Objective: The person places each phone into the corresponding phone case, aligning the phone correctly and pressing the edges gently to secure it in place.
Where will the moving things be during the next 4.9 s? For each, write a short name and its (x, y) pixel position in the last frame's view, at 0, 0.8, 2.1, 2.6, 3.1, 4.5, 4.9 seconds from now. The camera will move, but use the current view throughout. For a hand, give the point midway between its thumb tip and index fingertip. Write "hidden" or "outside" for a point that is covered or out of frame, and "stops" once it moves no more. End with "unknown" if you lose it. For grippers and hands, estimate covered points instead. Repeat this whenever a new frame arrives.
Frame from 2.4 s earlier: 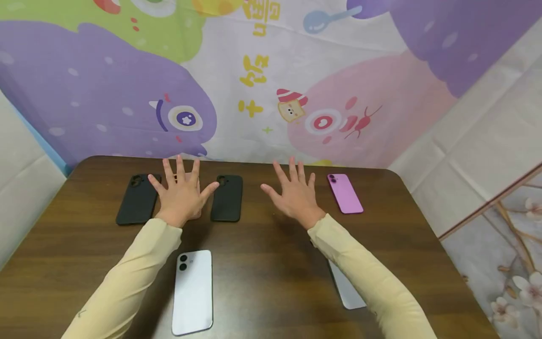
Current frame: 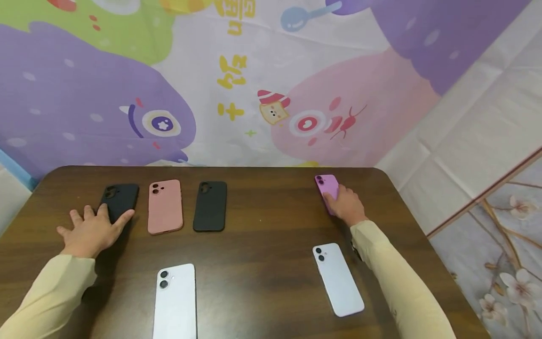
black phone case: (116, 207) (117, 207) (122, 212) (123, 213) (127, 208) (165, 198) (175, 197)
pink-purple phone: (330, 194) (331, 194) (332, 196) (330, 195) (323, 194) (306, 197) (301, 197)
left hand: (122, 206) (123, 211) (112, 210) (113, 210) (117, 206) (157, 196) (167, 194)
right hand: (328, 189) (328, 196) (331, 192) (329, 192) (321, 192) (305, 193) (300, 194)

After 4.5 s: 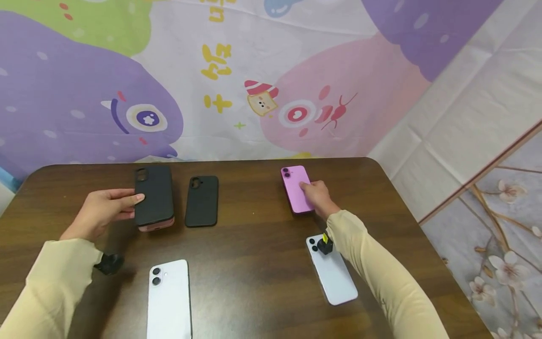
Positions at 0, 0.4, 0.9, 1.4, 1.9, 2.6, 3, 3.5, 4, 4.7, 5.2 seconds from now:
black phone case: (154, 195) (165, 193) (176, 193) (186, 193) (193, 194) (206, 195) (211, 195) (215, 195) (223, 195) (228, 196) (233, 197)
pink-purple phone: (298, 189) (293, 189) (285, 190) (281, 189) (277, 190) (270, 190) (267, 190) (260, 193) (259, 193) (257, 194) (253, 196)
left hand: (145, 193) (156, 190) (167, 191) (176, 191) (184, 191) (196, 193) (201, 193) (205, 193) (212, 192) (217, 194) (221, 195)
right hand: (297, 186) (293, 186) (284, 187) (282, 185) (279, 186) (272, 186) (269, 186) (263, 188) (263, 188) (260, 189) (256, 190)

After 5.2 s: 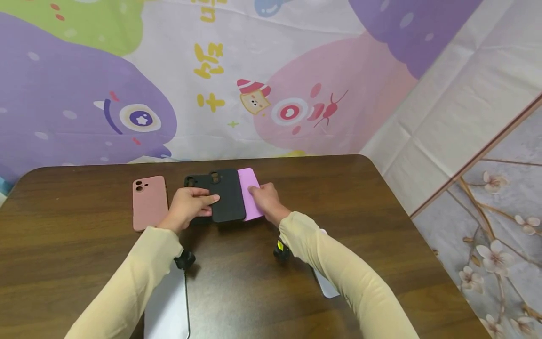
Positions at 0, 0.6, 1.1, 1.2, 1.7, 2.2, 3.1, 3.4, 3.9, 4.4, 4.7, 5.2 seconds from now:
pink-purple phone: (247, 194) (244, 195) (241, 196) (242, 196) (240, 197) (239, 198) (238, 198) (238, 199) (236, 197) (234, 199) (231, 201) (229, 203)
left hand: (216, 194) (219, 194) (221, 194) (221, 194) (224, 195) (225, 196) (228, 200) (230, 203) (229, 203) (215, 187) stops
right hand: (250, 189) (247, 188) (246, 186) (246, 186) (244, 186) (243, 188) (241, 189) (241, 191) (243, 188) (240, 189) (237, 191) (235, 194)

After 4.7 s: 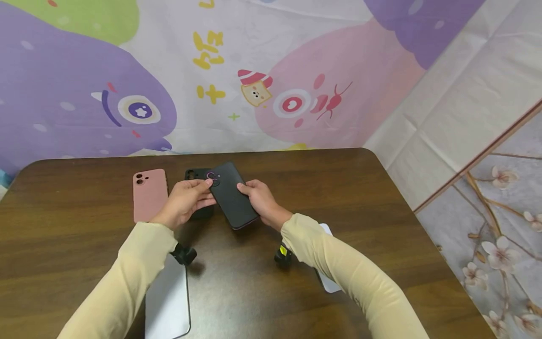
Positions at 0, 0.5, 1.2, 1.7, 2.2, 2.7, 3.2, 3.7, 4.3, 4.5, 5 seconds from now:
black phone case: (232, 195) (230, 198) (230, 206) (229, 205) (221, 194) (214, 186) (214, 185) (208, 181) stops
pink-purple phone: (232, 196) (230, 198) (230, 206) (229, 205) (221, 194) (214, 186) (214, 185) (208, 181) stops
left hand: (214, 182) (212, 181) (213, 189) (211, 188) (200, 183) (191, 178) (190, 175) (223, 192) stops
right hand: (238, 186) (236, 188) (233, 196) (233, 193) (242, 198) (239, 203) (239, 202) (236, 199) (237, 200) (237, 201) (238, 196)

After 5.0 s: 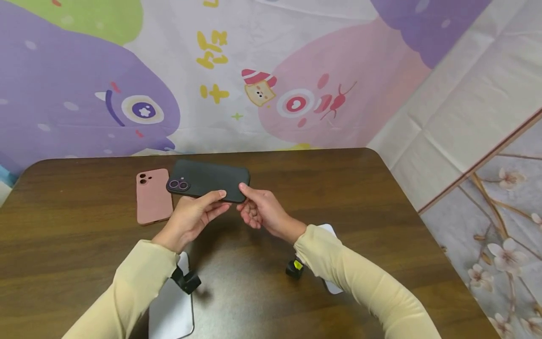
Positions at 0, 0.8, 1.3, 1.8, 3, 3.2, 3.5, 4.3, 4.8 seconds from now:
black phone case: (208, 182) (212, 186) (214, 188) (226, 203) (246, 209) (253, 201) (252, 194) (242, 188) (248, 193)
pink-purple phone: (208, 182) (212, 186) (214, 188) (226, 203) (246, 209) (253, 201) (252, 194) (242, 188) (248, 193)
left hand: (226, 191) (221, 189) (222, 192) (232, 197) (241, 228) (236, 234) (237, 216) (233, 205) (238, 213)
right hand: (241, 196) (243, 193) (243, 193) (231, 191) (250, 175) (259, 169) (269, 169) stops

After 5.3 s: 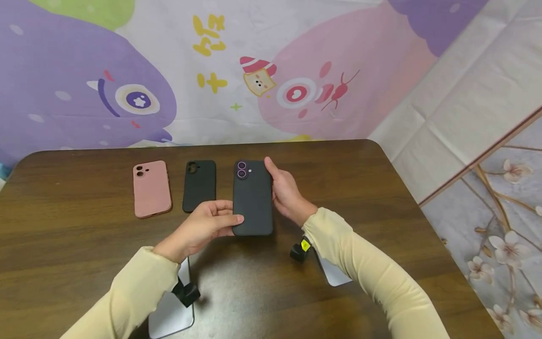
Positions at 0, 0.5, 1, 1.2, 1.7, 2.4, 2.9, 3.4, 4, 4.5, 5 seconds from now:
black phone case: (252, 197) (240, 190) (243, 188) (259, 180) (294, 168) (311, 167) stops
pink-purple phone: (252, 197) (240, 190) (243, 188) (259, 180) (294, 168) (311, 167) stops
left hand: (243, 212) (236, 205) (229, 201) (202, 185) (150, 179) (152, 194) (152, 193) (151, 195) (145, 194) stops
right hand: (260, 167) (248, 190) (252, 186) (266, 179) (299, 167) (315, 164) (314, 166) (314, 166) (313, 167) (305, 172) (305, 173)

